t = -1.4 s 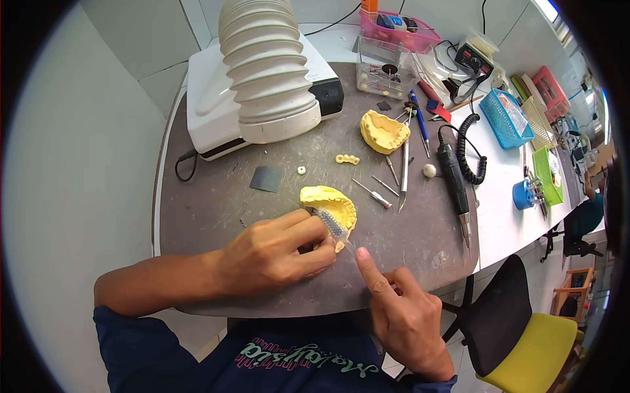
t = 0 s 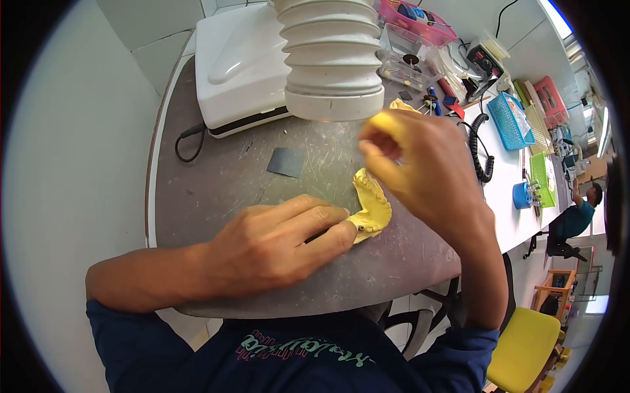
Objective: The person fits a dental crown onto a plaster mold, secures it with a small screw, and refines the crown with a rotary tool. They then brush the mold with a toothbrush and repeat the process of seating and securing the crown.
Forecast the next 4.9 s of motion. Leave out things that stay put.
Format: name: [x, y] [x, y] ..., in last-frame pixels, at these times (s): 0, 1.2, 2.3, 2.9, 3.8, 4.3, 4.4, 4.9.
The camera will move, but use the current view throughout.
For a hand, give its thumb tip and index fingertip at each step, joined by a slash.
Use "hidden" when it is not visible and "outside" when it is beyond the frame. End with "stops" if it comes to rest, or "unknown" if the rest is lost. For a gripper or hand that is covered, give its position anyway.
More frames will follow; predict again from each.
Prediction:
yellow plaster dental mold with implant sites: [372, 210] [360, 210] [373, 224] [376, 227] stops
white dental crown: hidden [357, 231] [370, 221] [364, 228] [366, 229] hidden hidden hidden
left hand: [336, 246]/[328, 234] [345, 246]/[344, 221] [352, 253]/[362, 208] [358, 218]/[357, 215] [362, 231]/[357, 228] [359, 230]/[354, 225] [359, 232]/[352, 228] [362, 238]/[352, 238]
right hand: [366, 150]/[370, 143] [365, 235]/[366, 221] [371, 239]/[394, 196] [364, 248]/[395, 198] [355, 252]/[396, 202] [354, 253]/[395, 203] [354, 254]/[394, 204] [355, 259]/[392, 211]

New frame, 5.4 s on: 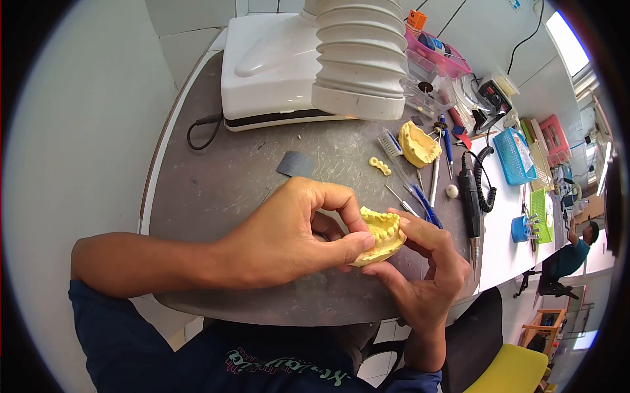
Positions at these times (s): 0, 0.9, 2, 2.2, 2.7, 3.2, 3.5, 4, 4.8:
yellow plaster dental mold with implant sites: [381, 239] [382, 238] [369, 220] [369, 221] [362, 225] stops
small silver screwdriver: [403, 202] [403, 202] [422, 198] [435, 208] [386, 230] [367, 230] [372, 225] [374, 227] [378, 232]
left hand: [369, 244]/[356, 242] [371, 233]/[365, 231] [335, 237]/[345, 220] [335, 239]/[344, 223] [331, 182]/[331, 170] [344, 226]/[351, 188] [340, 252]/[345, 220] [343, 251]/[345, 227] [349, 253]/[348, 225]

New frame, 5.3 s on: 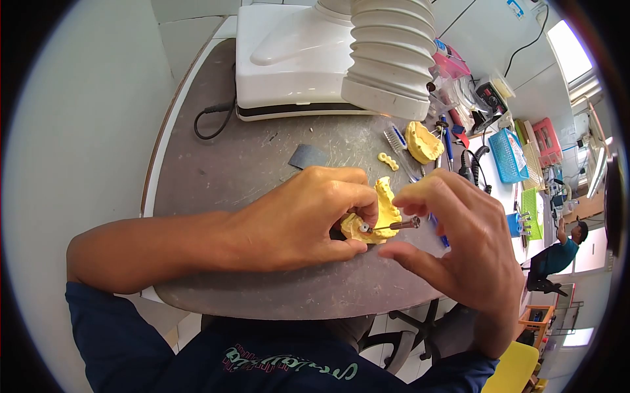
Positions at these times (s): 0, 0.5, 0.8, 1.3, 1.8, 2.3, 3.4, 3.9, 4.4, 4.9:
white dental crown: [370, 230] [371, 229] [369, 229] [371, 228] hidden hidden hidden hidden hidden [362, 216]
small silver screwdriver: [398, 226] [404, 226] [447, 208] [419, 222] hidden hidden hidden hidden hidden [420, 223]
left hand: [359, 246]/[363, 218] [359, 244]/[361, 219] [360, 239]/[360, 218] [360, 231]/[363, 219] [356, 226]/[360, 218] [352, 223]/[354, 216] [346, 221]/[352, 214] [349, 219]/[351, 212] [353, 221]/[351, 215] [351, 221]/[354, 211]
right hand: [387, 233]/[411, 215] [407, 232]/[419, 219] [449, 210]/[460, 202] [415, 230]/[430, 222] [372, 241]/[384, 224] [369, 240]/[382, 215] [367, 235]/[381, 218] [367, 234]/[379, 218] [366, 233]/[379, 219] [462, 172]/[463, 172]

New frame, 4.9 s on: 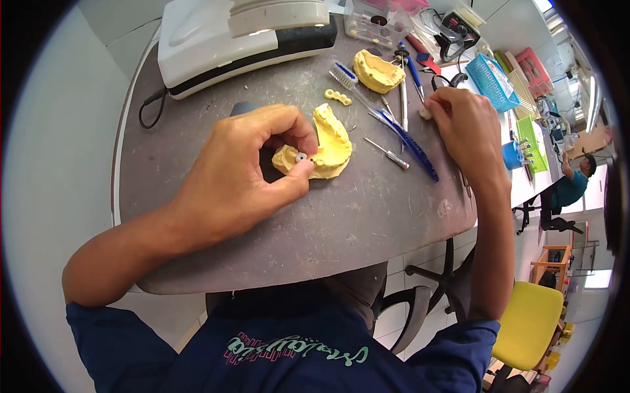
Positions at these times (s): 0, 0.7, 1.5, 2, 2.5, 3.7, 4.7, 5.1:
white dental crown: [308, 158] [311, 162] [311, 162] [315, 164] hidden hidden [274, 124] [274, 124]
thin metal pin: hidden hidden hidden [322, 162] [321, 160] [320, 150] [327, 123] [366, 144]
small dark metal abutment: hidden hidden hidden hidden [317, 166] [318, 155] [321, 129] [290, 85]
left hand: [299, 167]/[299, 154] [297, 178]/[295, 151] [305, 184]/[302, 152] [306, 187]/[302, 157] [313, 189]/[320, 104] [311, 174]/[334, 110] [310, 141]/[305, 125] [282, 85]/[280, 83]
right hand: [433, 95]/[436, 97] [431, 94]/[438, 90] [409, 96]/[407, 89] [339, 159]/[334, 152] [338, 159]/[337, 142] [331, 140]/[337, 132] [335, 110]/[342, 112] [376, 123]/[386, 130]

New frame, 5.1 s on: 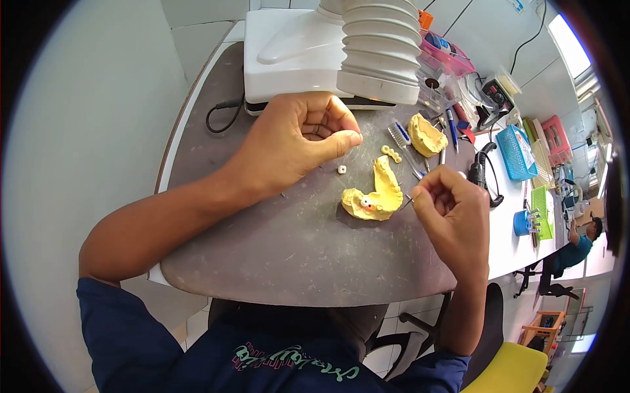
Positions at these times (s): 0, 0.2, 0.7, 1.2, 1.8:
white dental crown: [342, 169] [342, 169] [342, 169] [378, 146] [370, 152]
thin metal pin: [408, 201] [401, 186] hidden hidden hidden
small dark metal abutment: [360, 137] [357, 135] [349, 131] [363, 152] [365, 160]
left hand: [356, 137]/[353, 133] [357, 130]/[351, 127] [346, 122]/[343, 125] [357, 145]/[354, 133] [358, 154]/[354, 141]
right hand: [420, 186]/[426, 192] [410, 190]/[422, 193] [351, 168]/[358, 163] [382, 155]/[381, 135] [379, 162]/[372, 143]

